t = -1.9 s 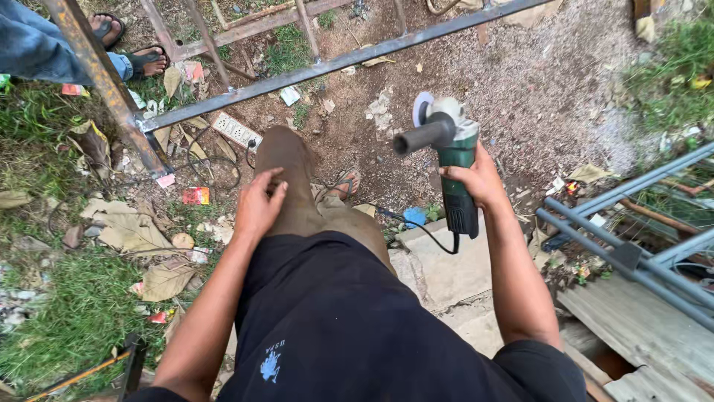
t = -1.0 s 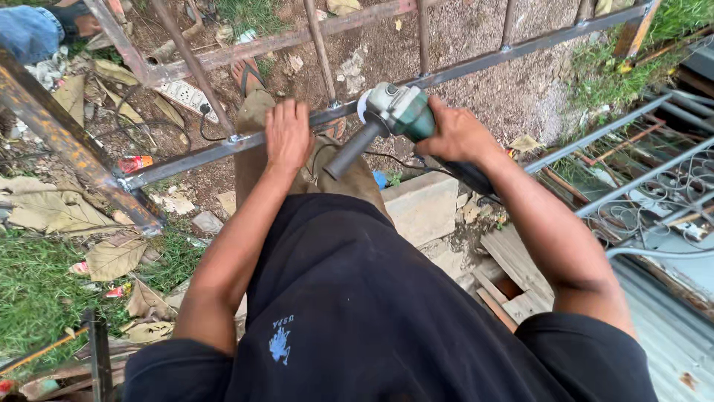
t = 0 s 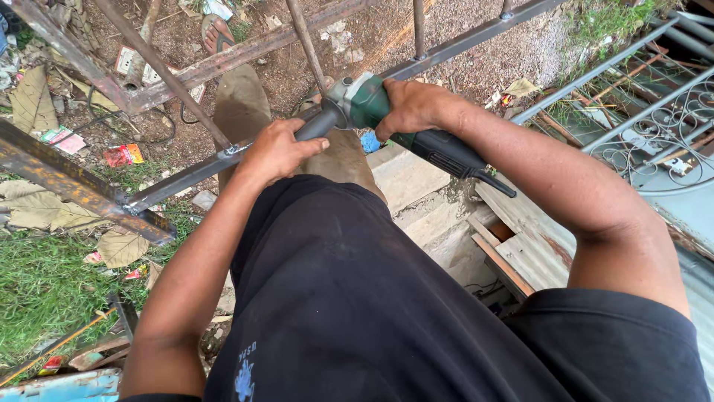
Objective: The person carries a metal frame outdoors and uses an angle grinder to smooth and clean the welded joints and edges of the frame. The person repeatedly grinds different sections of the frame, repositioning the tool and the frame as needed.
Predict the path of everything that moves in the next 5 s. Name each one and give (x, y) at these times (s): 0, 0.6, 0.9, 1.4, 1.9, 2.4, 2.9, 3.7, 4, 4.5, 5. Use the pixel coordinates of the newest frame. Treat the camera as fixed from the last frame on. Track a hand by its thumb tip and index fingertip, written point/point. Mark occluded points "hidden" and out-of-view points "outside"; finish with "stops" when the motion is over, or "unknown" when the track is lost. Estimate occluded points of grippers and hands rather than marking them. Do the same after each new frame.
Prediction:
green angle grinder: (373, 105) (332, 104) (367, 109) (378, 79) (456, 102) (468, 35) (464, 72) (533, 73) (557, 14) (551, 14) (531, 40)
left hand: (324, 145)/(307, 140) (287, 142)/(270, 141) (325, 152)/(306, 152) (345, 133)/(330, 132) (403, 138)/(381, 131) (438, 77)/(414, 72) (415, 110)/(394, 106) (490, 99)/(462, 92) (528, 49)/(497, 47) (517, 49)/(488, 46) (484, 72)/(456, 74)
right hand: (380, 139)/(391, 96) (343, 136)/(353, 97) (378, 141)/(383, 104) (393, 110)/(396, 71) (451, 137)/(468, 94) (478, 70)/(486, 27) (468, 106)/(479, 70) (525, 105)/(543, 65) (554, 51)/(567, 13) (551, 47)/(560, 10) (535, 70)/(541, 43)

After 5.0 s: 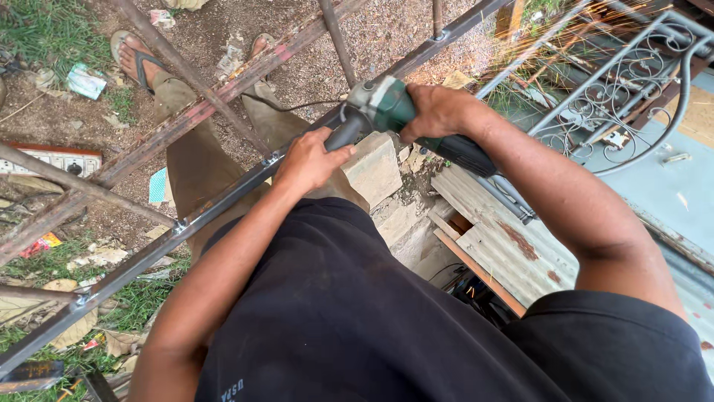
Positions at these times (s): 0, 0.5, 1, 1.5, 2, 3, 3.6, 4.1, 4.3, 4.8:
green angle grinder: (395, 107) (368, 114) (381, 162) (377, 174) (399, 128) (490, 45) (480, 28) (462, 70) (440, 71) (489, 71)
left hand: (351, 150)/(329, 148) (332, 148)/(301, 127) (340, 172)/(323, 151) (338, 175)/(326, 153) (356, 159)/(334, 143) (462, 84)/(431, 74) (447, 76)/(420, 71) (425, 109)/(395, 103) (407, 105)/(376, 95) (459, 61)/(448, 38)
right hand: (402, 140)/(411, 102) (372, 150)/(386, 108) (365, 182)/(389, 162) (360, 186)/(379, 166) (395, 158)/(417, 130) (487, 79)/(503, 40) (485, 63)/(494, 20) (468, 101)/(473, 64) (444, 104)/(451, 63) (467, 88)/(486, 78)

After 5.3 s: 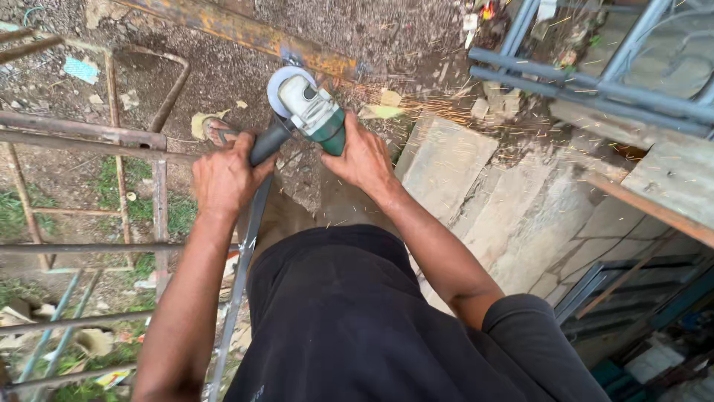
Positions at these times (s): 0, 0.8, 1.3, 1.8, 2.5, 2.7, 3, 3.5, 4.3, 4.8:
green angle grinder: (327, 128) (319, 125) (315, 128) (382, 135) (374, 131) (374, 141) (369, 141) (454, 133) (401, 44) (403, 24)
left hand: (277, 155)/(254, 141) (268, 152)/(246, 129) (266, 152)/(243, 128) (328, 146)/(312, 127) (323, 148)/(309, 125) (325, 148)/(308, 126) (321, 153)/(303, 136) (420, 179)/(411, 139) (422, 76)/(401, 55) (440, 51)/(405, 35)
right hand: (327, 153)/(347, 113) (319, 153)/(344, 112) (318, 151)/(339, 110) (371, 157)/(400, 129) (366, 159)/(392, 127) (366, 158)/(395, 123) (362, 163)/(385, 137) (432, 158)/(435, 118) (396, 79)/(375, 62) (407, 59)/(386, 53)

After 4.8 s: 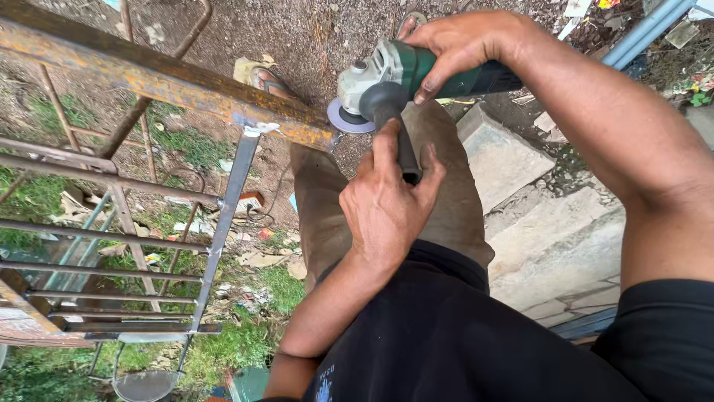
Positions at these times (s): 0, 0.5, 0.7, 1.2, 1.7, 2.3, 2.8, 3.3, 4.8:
green angle grinder: (415, 71) (443, 94) (433, 95) (401, 121) (339, 148) (369, 194) (359, 167) (359, 156) (358, 132)
left hand: (430, 147)/(388, 117) (451, 163)/(421, 131) (448, 170)/(417, 138) (460, 153)/(437, 140) (415, 148)/(413, 146) (309, 202)/(304, 182) (314, 135)/(312, 132) (307, 121)/(304, 122) (372, 172)/(373, 162)
right hand: (422, 102)/(404, 80) (444, 122)/(423, 93) (437, 125)/(414, 93) (412, 125)/(405, 114) (342, 165)/(343, 142) (353, 186)/(390, 166) (350, 144)/(366, 142) (343, 130)/(364, 129) (330, 152)/(345, 126)

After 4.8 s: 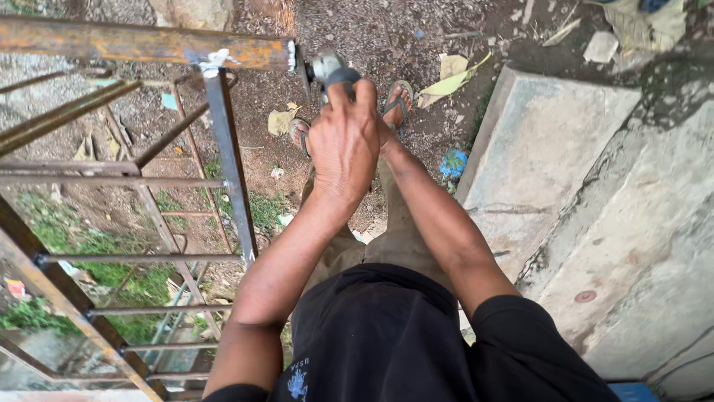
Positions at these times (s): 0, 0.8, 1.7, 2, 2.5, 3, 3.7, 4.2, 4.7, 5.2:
green angle grinder: (338, 80) (257, 138) (252, 123) (258, 171) (211, 110) (231, 140) (265, 170) (332, 240) (312, 317) (336, 350)
left hand: (360, 107)/(354, 93) (202, 183)/(171, 156) (190, 169)/(162, 143) (245, 244)/(234, 219) (237, 202)/(262, 192) (251, 238)/(275, 227) (271, 251)/(282, 230) (327, 290)/(317, 270) (340, 355)/(330, 339) (365, 368)/(364, 354)
right hand: (327, 121)/(335, 92) (270, 159)/(291, 113) (272, 146)/(288, 92) (283, 190)/(280, 140) (250, 105)/(230, 59) (270, 151)/(264, 91) (300, 189)/(303, 133) (355, 242)/(338, 202) (332, 313)/(304, 287) (348, 359)/(328, 345)

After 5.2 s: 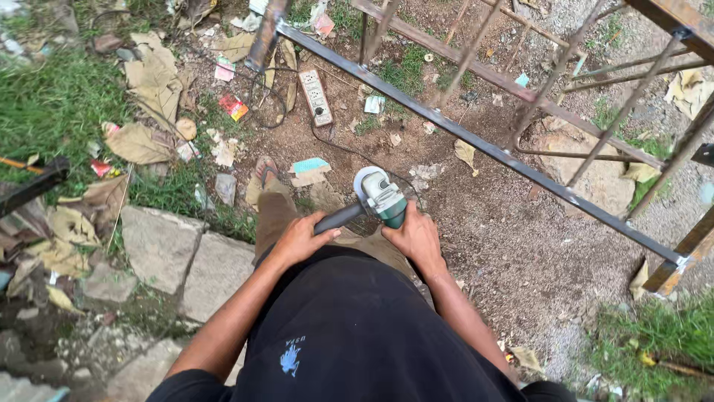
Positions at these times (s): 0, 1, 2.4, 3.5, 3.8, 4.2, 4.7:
green angle grinder: (392, 210) (273, 142) (276, 129) (229, 108) (225, 83) (197, 78) (206, 81)
left hand: (339, 231)/(329, 221) (222, 139)/(212, 124) (246, 128)/(261, 117) (219, 136)/(226, 139) (207, 123)/(215, 130) (186, 78)/(196, 85) (183, 69)/(191, 75)
right hand: (382, 224)/(405, 204) (254, 153)/(288, 142) (255, 142)/(262, 128) (212, 118)/(224, 121) (206, 78)/(215, 81) (188, 66)/(214, 69) (191, 57)/(223, 72)

